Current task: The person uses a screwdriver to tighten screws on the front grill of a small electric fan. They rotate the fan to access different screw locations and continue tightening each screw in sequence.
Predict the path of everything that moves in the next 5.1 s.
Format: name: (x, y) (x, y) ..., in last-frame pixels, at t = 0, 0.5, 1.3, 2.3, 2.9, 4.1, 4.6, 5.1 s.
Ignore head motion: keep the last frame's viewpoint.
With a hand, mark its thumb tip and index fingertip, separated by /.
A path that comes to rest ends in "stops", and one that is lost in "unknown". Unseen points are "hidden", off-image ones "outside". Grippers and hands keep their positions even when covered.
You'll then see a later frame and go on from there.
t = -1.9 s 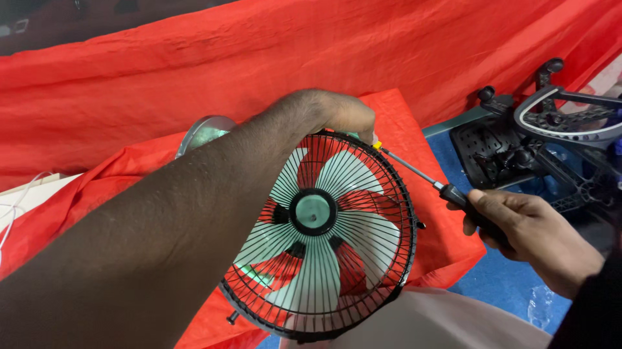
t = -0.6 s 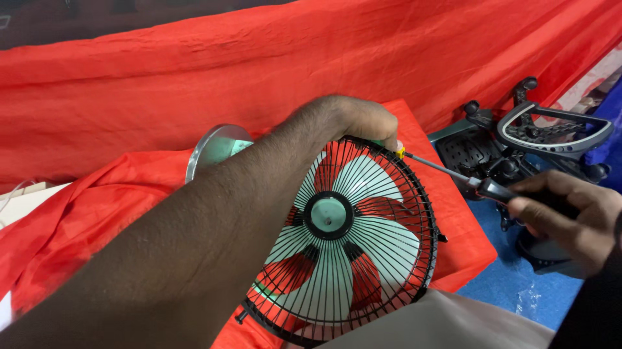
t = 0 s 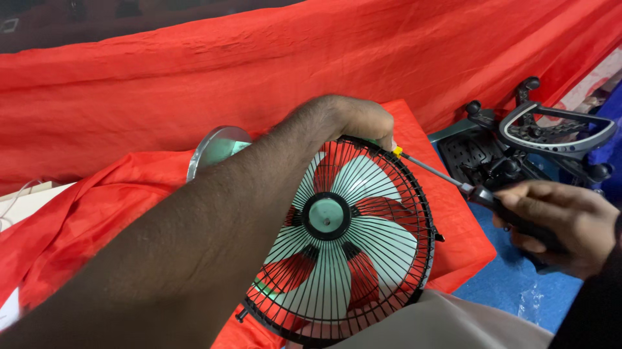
large screwdriver with black grip and silver collar: (480, 196) (484, 194) (486, 199) (482, 200) (488, 203) (477, 204) stops
right hand: (509, 213)/(508, 204) (505, 210)/(509, 196) (510, 206)/(495, 208) (494, 226)/(500, 202) (506, 222)/(499, 210) (498, 214)/(496, 216) (496, 218)/(492, 224) (496, 213)/(489, 216)

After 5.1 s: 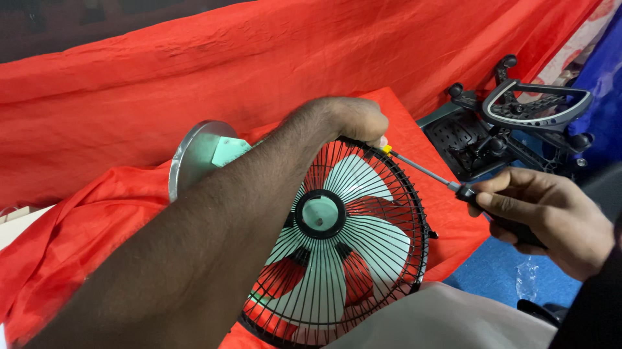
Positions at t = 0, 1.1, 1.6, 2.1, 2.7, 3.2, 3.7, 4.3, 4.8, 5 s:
small mint-green fan with black wire grill: (319, 223) (321, 220) (321, 218) (321, 220) (319, 217) (317, 215) (309, 222) (295, 209) (300, 207) (288, 211)
large screwdriver with black grip and silver collar: (466, 194) (464, 191) (465, 192) (459, 192) (459, 191) (482, 194) (438, 191) (421, 202) (430, 245) (419, 252)
left hand: (385, 142)/(370, 147) (384, 140)/(368, 143) (387, 141)/(381, 139) (387, 142)/(370, 144) (386, 141)/(370, 143) (383, 121)/(378, 127) (150, 204)/(159, 207) (199, 301)/(220, 287) (187, 298)/(204, 302) (171, 310)/(200, 319)
right hand: (487, 198)/(481, 200) (485, 196)/(476, 203) (477, 211)/(481, 195) (479, 202)/(475, 200) (481, 191)/(479, 207) (464, 206)/(464, 221) (426, 188)/(418, 206) (408, 172)/(398, 195) (415, 215)/(406, 228) (402, 216)/(386, 220)

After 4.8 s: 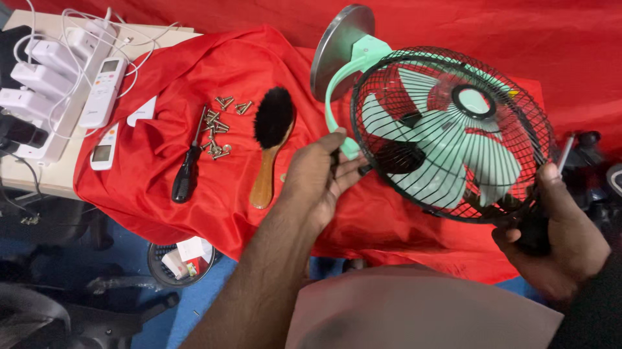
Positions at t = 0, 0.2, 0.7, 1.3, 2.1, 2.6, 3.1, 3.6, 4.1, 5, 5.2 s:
small mint-green fan with black wire grill: (435, 124) (428, 119) (425, 122) (419, 123) (422, 122) (432, 116) (428, 80) (423, 88) stops
large screwdriver with black grip and silver collar: (546, 199) (534, 199) (532, 202) (527, 201) (525, 204) (539, 202) (535, 148) (526, 156) (529, 162) (462, 209) (434, 219)
left hand: (339, 133)/(348, 142) (341, 125)/(347, 147) (343, 147)/(362, 179) (336, 139)/(354, 170) (343, 147)/(363, 177) (367, 130)/(374, 162) (362, 104)/(369, 133) (355, 128)/(364, 153) (356, 128)/(367, 151) (310, 174)/(312, 172) (307, 173)/(301, 162)
right hand: (551, 166)/(527, 179) (540, 160)/(514, 163) (543, 161)/(518, 167) (533, 165)/(505, 169) (533, 168)/(503, 169) (553, 156)/(519, 154) (543, 106)/(521, 116) (530, 122)/(510, 129) (537, 134)/(514, 143) (457, 210)/(448, 217) (431, 230)/(432, 233)

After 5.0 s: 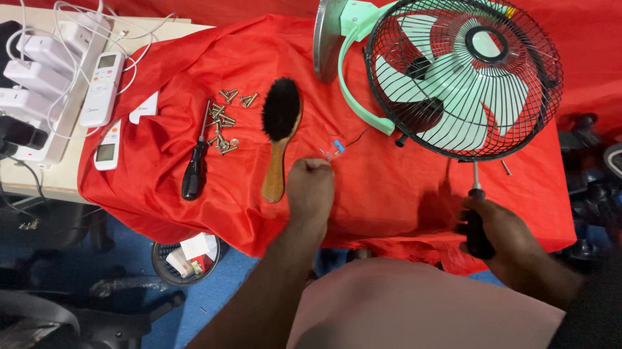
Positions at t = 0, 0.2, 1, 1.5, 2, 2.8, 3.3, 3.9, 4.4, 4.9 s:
large screwdriver with black grip and silver collar: (476, 199) (447, 210) (435, 195) (474, 135) (485, 178) (547, 196) (533, 189) (498, 173) (477, 171) (466, 166)
small blue plastic cap: (338, 146) (338, 146) (350, 133) (416, 137) (441, 171) (489, 210) (463, 193) (438, 167) (426, 160) (416, 158)
left hand: (325, 165)/(326, 163) (321, 165)/(315, 154) (353, 144)/(347, 129) (415, 155)/(410, 124) (425, 173)/(426, 174) (479, 207)/(475, 217) (454, 184)/(445, 200) (369, 117)/(376, 126) (382, 122)/(380, 136) (390, 135)/(389, 146)
right hand: (472, 199)/(462, 207) (445, 221)/(444, 223) (417, 212)/(420, 209) (435, 138)/(429, 160) (453, 172)/(434, 191) (497, 220)/(488, 215) (474, 203)/(469, 206) (437, 178)/(441, 179) (428, 172)/(431, 167) (418, 171)/(421, 167)

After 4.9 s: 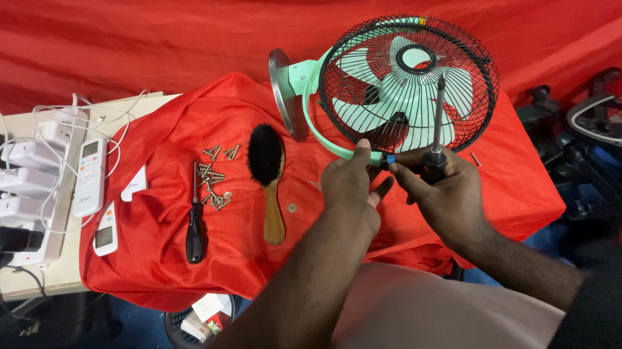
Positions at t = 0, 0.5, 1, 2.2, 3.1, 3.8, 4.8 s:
large screwdriver with black grip and silver collar: (435, 155) (445, 154) (578, 96) (552, 86) (487, 156) (444, 176) (434, 186)
small blue plastic cap: (391, 159) (397, 158) (528, 78) (508, 77) (431, 154) (396, 165) (393, 169)
left hand: (362, 144)/(364, 155) (367, 140)/(367, 153) (366, 139)/(370, 148) (351, 143)/(369, 161) (353, 145)/(366, 157) (363, 148)/(370, 156) (379, 156)/(383, 171)
right hand: (395, 170)/(397, 165) (403, 170)/(403, 164) (526, 86)/(532, 87) (506, 79)/(518, 85) (435, 165)/(442, 152) (396, 175)/(405, 167) (395, 183)/(404, 170)

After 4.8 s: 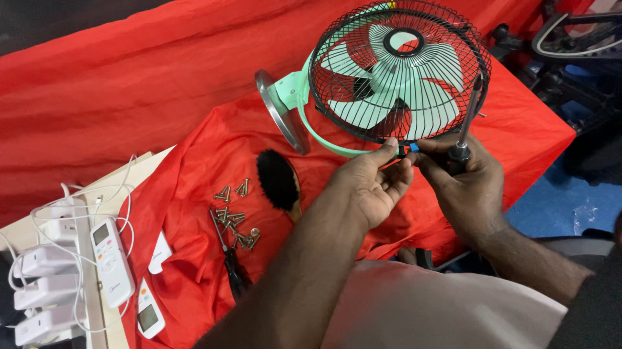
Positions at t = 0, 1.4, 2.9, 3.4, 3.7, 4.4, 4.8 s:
large screwdriver with black grip and silver collar: (461, 150) (468, 136) (461, 143) (455, 144) (451, 140) (455, 136) (459, 131)
left hand: (393, 140)/(400, 153) (400, 136)/(403, 146) (401, 133)/(405, 145) (400, 137)/(404, 143) (395, 139)/(401, 147) (392, 134)/(395, 143) (392, 131)/(394, 138)
right hand: (420, 160)/(425, 145) (421, 137)/(422, 148) (430, 134)/(420, 151) (423, 142)/(418, 156) (420, 141)/(418, 155) (419, 136)/(414, 149) (420, 130)/(415, 150)

